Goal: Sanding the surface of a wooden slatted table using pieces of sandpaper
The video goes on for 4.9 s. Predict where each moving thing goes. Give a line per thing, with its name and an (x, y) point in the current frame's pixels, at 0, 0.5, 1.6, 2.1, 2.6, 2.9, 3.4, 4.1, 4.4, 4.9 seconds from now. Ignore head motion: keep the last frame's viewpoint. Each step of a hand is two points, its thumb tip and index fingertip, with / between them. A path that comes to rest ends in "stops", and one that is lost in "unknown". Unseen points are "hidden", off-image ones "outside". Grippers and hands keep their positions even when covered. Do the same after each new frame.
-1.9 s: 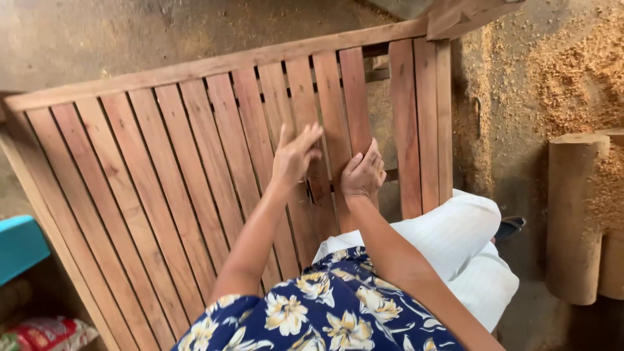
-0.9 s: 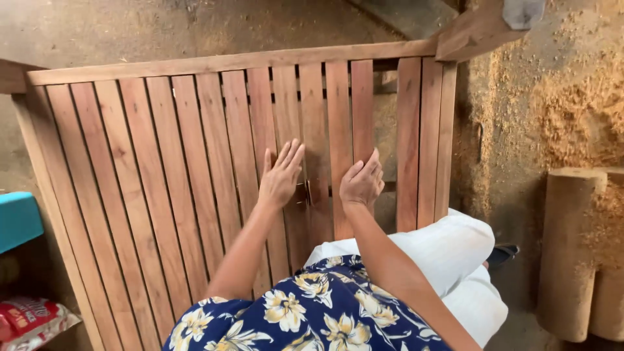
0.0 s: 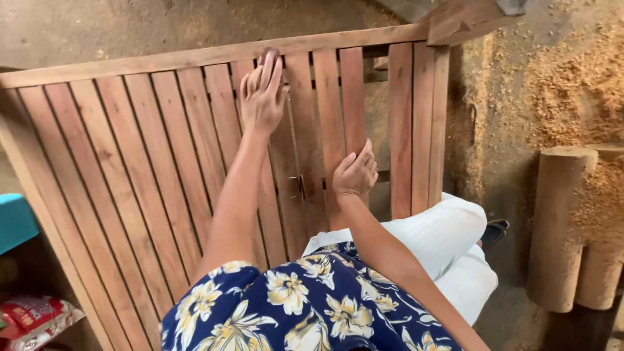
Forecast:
small maroon sandpaper piece with pale backing: (270, 56) hidden hidden hidden (250, 95) hidden hidden hidden hidden hidden
left hand: (289, 91)/(278, 65) (287, 139)/(288, 117) (264, 155)/(260, 136) (259, 136)/(257, 116) (261, 114)/(260, 94) (271, 189)/(277, 172) (267, 175)/(281, 157) (278, 162)/(311, 149) (319, 146)/(355, 130) (318, 57)/(360, 36)
right hand: (353, 155)/(370, 140) (354, 154)/(369, 140) (352, 155)/(368, 141) (355, 154)/(370, 141) (354, 155)/(371, 142) (354, 157)/(369, 144) (355, 156)/(369, 143) (353, 160)/(368, 145) (355, 157)/(369, 142) (361, 160)/(360, 165)

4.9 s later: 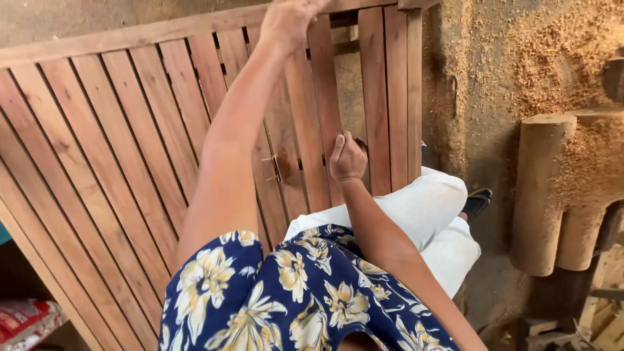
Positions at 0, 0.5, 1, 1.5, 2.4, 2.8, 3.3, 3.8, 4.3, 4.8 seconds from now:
small maroon sandpaper piece with pale backing: hidden hidden (235, 87) (234, 139) (210, 106) (211, 106) (215, 116) hidden hidden hidden
left hand: (288, 28)/(331, 2) (251, 92)/(263, 70) (249, 106)/(244, 85) (242, 156)/(236, 138) (207, 108)/(203, 95) (236, 135)/(218, 109) (243, 144)/(231, 124) (241, 83)/(206, 62) (243, 125)/(220, 101) (249, 181)/(234, 158)
right hand: (342, 138)/(341, 144) (342, 137)/(342, 145) (356, 122)/(352, 128) (354, 122)/(349, 127) (353, 119)/(348, 125) (353, 119)/(349, 124) (352, 120)/(348, 126) (354, 119)/(348, 123) (351, 121)/(345, 126) (352, 121)/(345, 129)

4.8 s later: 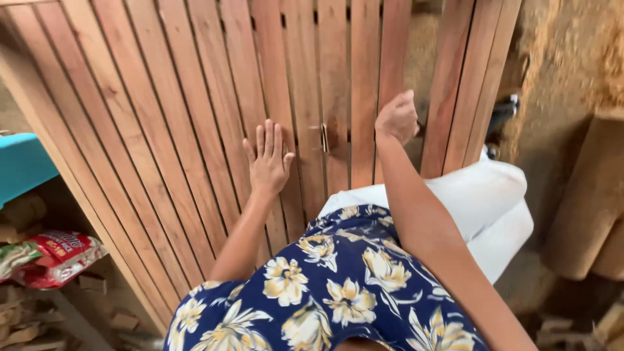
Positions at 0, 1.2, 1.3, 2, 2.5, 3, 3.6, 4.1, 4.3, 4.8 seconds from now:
small maroon sandpaper piece with pale backing: hidden hidden (243, 92) (254, 102) hidden hidden hidden (240, 142) (220, 73) (229, 109)
left hand: (293, 148)/(280, 121) (266, 68)/(243, 41) (265, 103)/(251, 81) (269, 119)/(260, 96) (257, 5)/outside (261, 58)/(248, 32) (278, 114)/(265, 87) (265, 157)/(246, 134) (245, 94)/(224, 66) (254, 131)/(236, 105)
right hand: (413, 94)/(400, 102) (415, 94)/(407, 99) (415, 94)/(407, 101) (417, 91)/(418, 91) (418, 86)/(416, 85) (299, 50)/(328, 12) (287, 58)/(322, 11) (290, 52)/(323, 7) (292, 54)/(326, 12) (297, 59)/(326, 12)

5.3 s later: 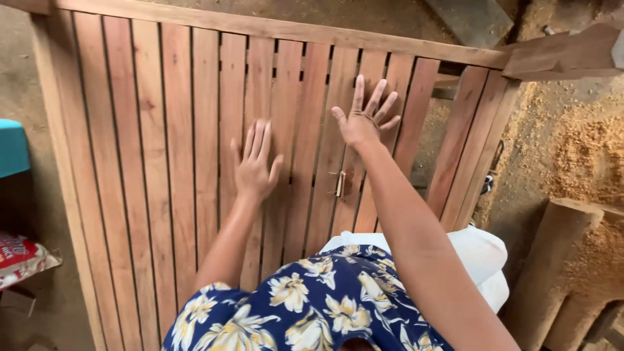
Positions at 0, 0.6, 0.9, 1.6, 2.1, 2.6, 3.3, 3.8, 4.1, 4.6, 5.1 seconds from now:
small maroon sandpaper piece with pale backing: (262, 126) (265, 102) (264, 68) (265, 77) (250, 159) (241, 125) (230, 75) (237, 106) (246, 82) (241, 80) (236, 79)
left hand: (281, 153)/(268, 123) (291, 129)/(270, 98) (284, 97)/(271, 67) (287, 113)/(272, 80) (259, 174)/(255, 160) (304, 73)/(291, 50) (255, 109)/(236, 86) (260, 135)/(242, 111) (265, 113)/(248, 87) (261, 65)/(241, 37) (256, 112)/(243, 83)

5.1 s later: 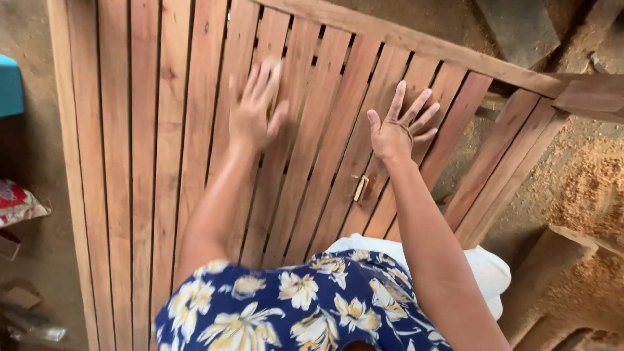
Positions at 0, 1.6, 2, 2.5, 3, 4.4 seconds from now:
small maroon sandpaper piece with pale backing: (272, 66) hidden (229, 133) (243, 106) hidden (220, 19)

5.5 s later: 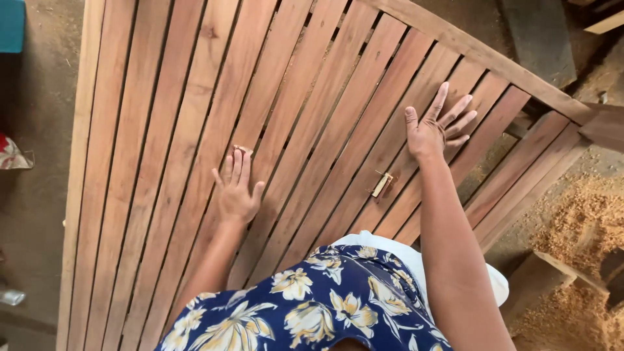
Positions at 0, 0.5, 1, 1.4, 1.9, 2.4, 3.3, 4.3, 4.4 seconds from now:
small maroon sandpaper piece with pale backing: (243, 152) (258, 24) (244, 84) (234, 128) (271, 66) outside (313, 4) (285, 82) (294, 104)
left hand: (262, 176)/(249, 148) (286, 66)/(268, 27) unknown
right hand: (409, 107)/(445, 87) (409, 108)/(447, 87) (408, 106)/(445, 87) (405, 106)/(442, 87) (408, 110)/(444, 89) (410, 114)/(446, 91) (537, 291)/(542, 287) (410, 140)/(456, 126) (409, 141)/(456, 126)

